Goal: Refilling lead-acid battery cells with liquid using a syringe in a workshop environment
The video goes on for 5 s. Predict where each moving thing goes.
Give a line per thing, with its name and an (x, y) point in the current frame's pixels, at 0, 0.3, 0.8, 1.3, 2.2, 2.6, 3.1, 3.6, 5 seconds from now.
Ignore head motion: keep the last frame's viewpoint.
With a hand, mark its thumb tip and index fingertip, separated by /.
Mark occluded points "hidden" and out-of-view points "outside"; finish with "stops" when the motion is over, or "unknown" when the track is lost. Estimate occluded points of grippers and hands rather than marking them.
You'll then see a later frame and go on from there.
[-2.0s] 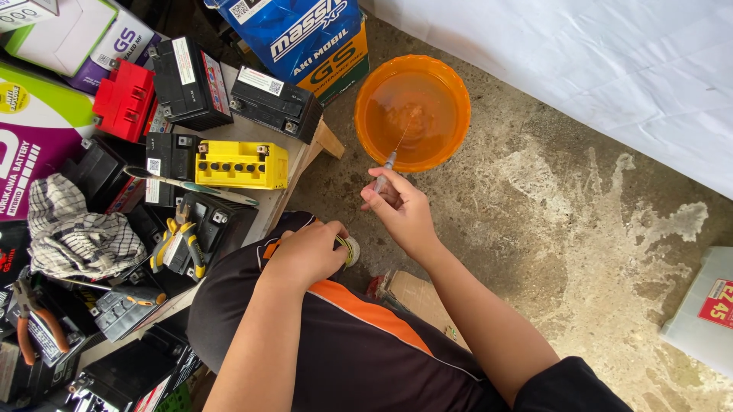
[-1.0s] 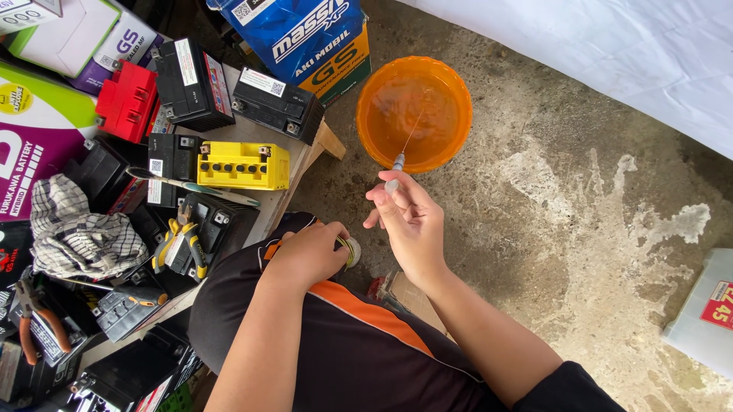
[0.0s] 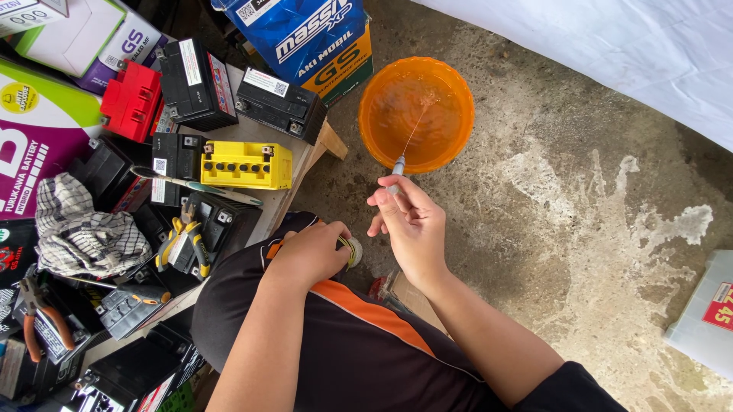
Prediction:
clear plastic syringe with needle: (396, 174) (397, 176) (394, 177) (384, 179) (193, 308) outside outside outside outside
left hand: (345, 247)/(347, 241) (347, 248)/(348, 242) (347, 248)/(347, 242) (347, 253)/(347, 243) outside outside outside outside outside
right hand: (381, 193)/(380, 182) (382, 193)/(380, 184) (381, 195)/(378, 188) (373, 206)/(367, 197) (222, 298)/(202, 282) outside outside outside outside

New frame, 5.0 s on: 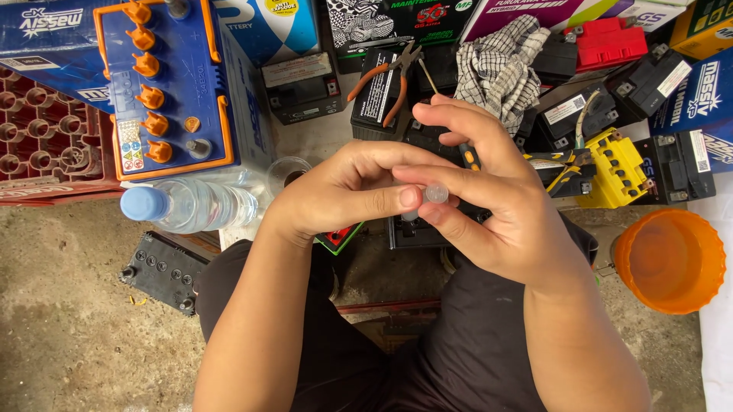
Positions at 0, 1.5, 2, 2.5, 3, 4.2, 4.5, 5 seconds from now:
clear plastic syringe with needle: (421, 204) (424, 195) (421, 203) (420, 202) (424, 196) (427, 190) stops
left hand: (415, 201)/(446, 176) (421, 192)/(441, 185) (417, 201)/(435, 175) (421, 200)/(427, 192) (417, 197)/(431, 187) (416, 196)/(431, 188) (414, 197)/(427, 187) (412, 200)/(433, 184)
right hand: (414, 208)/(397, 173) (415, 192)/(425, 177) (420, 207)/(412, 193) (419, 201)/(426, 191) (421, 187)/(429, 176) (428, 175)/(440, 165) (420, 178)/(428, 164) (421, 180)/(425, 163)

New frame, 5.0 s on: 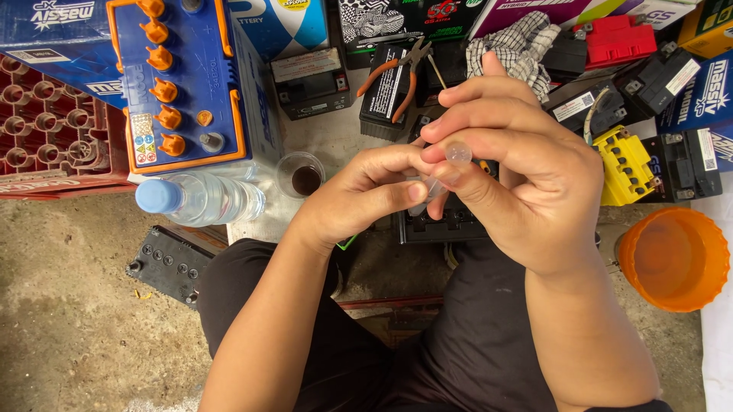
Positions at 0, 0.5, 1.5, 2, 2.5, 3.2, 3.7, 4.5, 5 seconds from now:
clear plastic syringe with needle: (435, 184) (437, 189) (423, 185) (414, 161) (301, 140) (251, 187) (248, 212) (266, 205) (272, 203)
left hand: (421, 195)/(443, 179) (423, 201)/(447, 187) (415, 192)/(429, 196) (409, 174)/(428, 186) (305, 158)/(334, 149) (258, 202)/(250, 153) (237, 230)/(251, 179) (255, 225)/(239, 180) (262, 219)/(243, 195)
right hand: (433, 173)/(438, 156) (432, 182)/(438, 165) (491, 185)/(506, 124) (509, 164)/(525, 119) (487, 175)/(500, 125) (451, 179)/(461, 131) (455, 170)/(467, 118) (461, 162)/(474, 109) (463, 160)/(478, 105)

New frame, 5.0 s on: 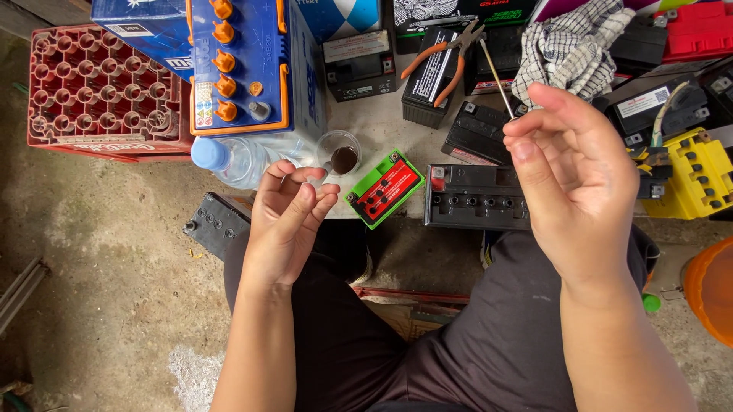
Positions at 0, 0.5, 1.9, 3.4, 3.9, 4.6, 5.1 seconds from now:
clear plastic syringe with needle: (317, 179) (317, 182) (395, 252) (483, 170) (475, 185) (471, 186) (480, 183)
left hand: (306, 192)/(291, 168) (314, 193)/(295, 178) (403, 296)/(379, 241) (359, 209)/(357, 190) (448, 154)/(457, 107) (453, 188)/(471, 106) (462, 198)/(481, 114)
right hand: (514, 149)/(537, 93) (512, 150)/(535, 93) (396, 246)/(390, 202) (467, 191)/(500, 123) (467, 193)/(481, 151) (462, 210)/(470, 156) (475, 191)/(473, 164)

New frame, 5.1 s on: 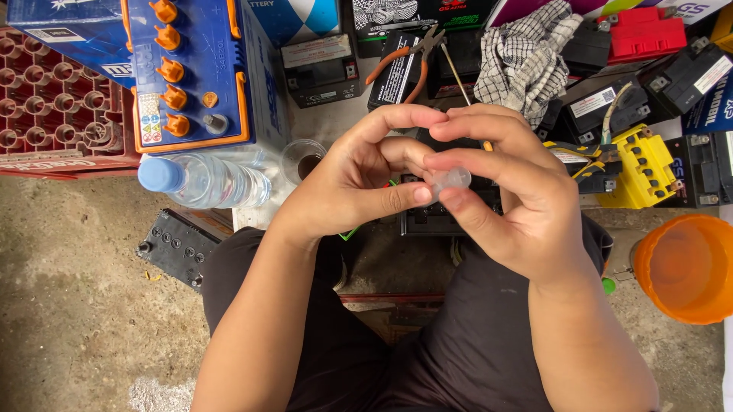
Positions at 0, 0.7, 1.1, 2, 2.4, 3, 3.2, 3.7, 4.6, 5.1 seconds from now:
clear plastic syringe with needle: (441, 187) (432, 174) (431, 184) (438, 182) (443, 176) (439, 181) (431, 183) (429, 186) (427, 179) (435, 171)
left hand: (426, 201)/(437, 117) (426, 183)/(435, 73) (429, 186)/(435, 71) (437, 182)/(436, 77) (435, 182)/(446, 101) (429, 190)/(427, 94) (429, 190)/(426, 101) (424, 195)/(428, 100) (421, 183)/(421, 109) (422, 184)/(423, 122)
right hand: (436, 194)/(433, 168) (447, 176)/(435, 154) (433, 191)/(431, 162) (434, 177)/(443, 161) (439, 167)/(453, 150) (428, 190)/(432, 165) (422, 189)/(427, 173) (417, 188)/(421, 174) (417, 171)/(427, 159) (426, 158)/(445, 143)

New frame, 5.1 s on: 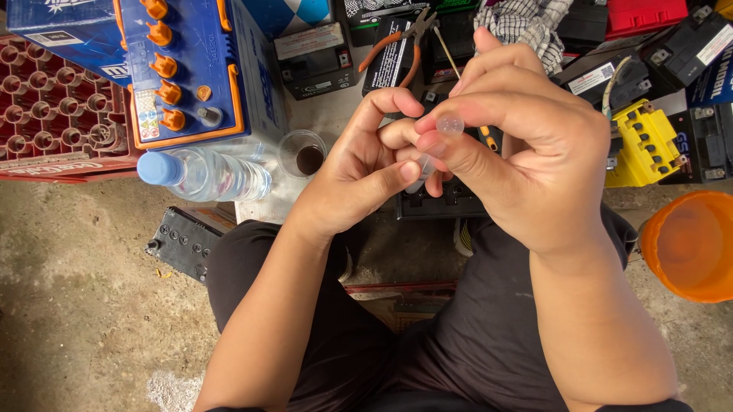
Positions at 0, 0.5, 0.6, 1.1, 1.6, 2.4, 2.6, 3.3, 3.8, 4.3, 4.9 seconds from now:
clear plastic syringe with needle: (428, 158) (426, 158) (426, 157) (428, 156) (428, 158) (421, 146) (438, 150) (438, 158) (415, 160) stops
left hand: (416, 172)/(416, 109) (419, 170)/(431, 110) (417, 172)/(434, 120) (417, 174)/(431, 95) (419, 169)/(425, 85) (412, 159)/(408, 85) (423, 168)/(421, 93) (424, 176)/(412, 116) (405, 178)/(386, 120) stops
right hand: (417, 144)/(435, 128) (415, 141)/(427, 126) (415, 146)/(430, 126) (414, 138)/(434, 127) (410, 146)/(429, 130) (454, 120)/(448, 76) (448, 114)/(443, 79) (480, 90)/(486, 50) (473, 99)/(484, 58) (466, 105)/(475, 61) (454, 116)/(452, 76)

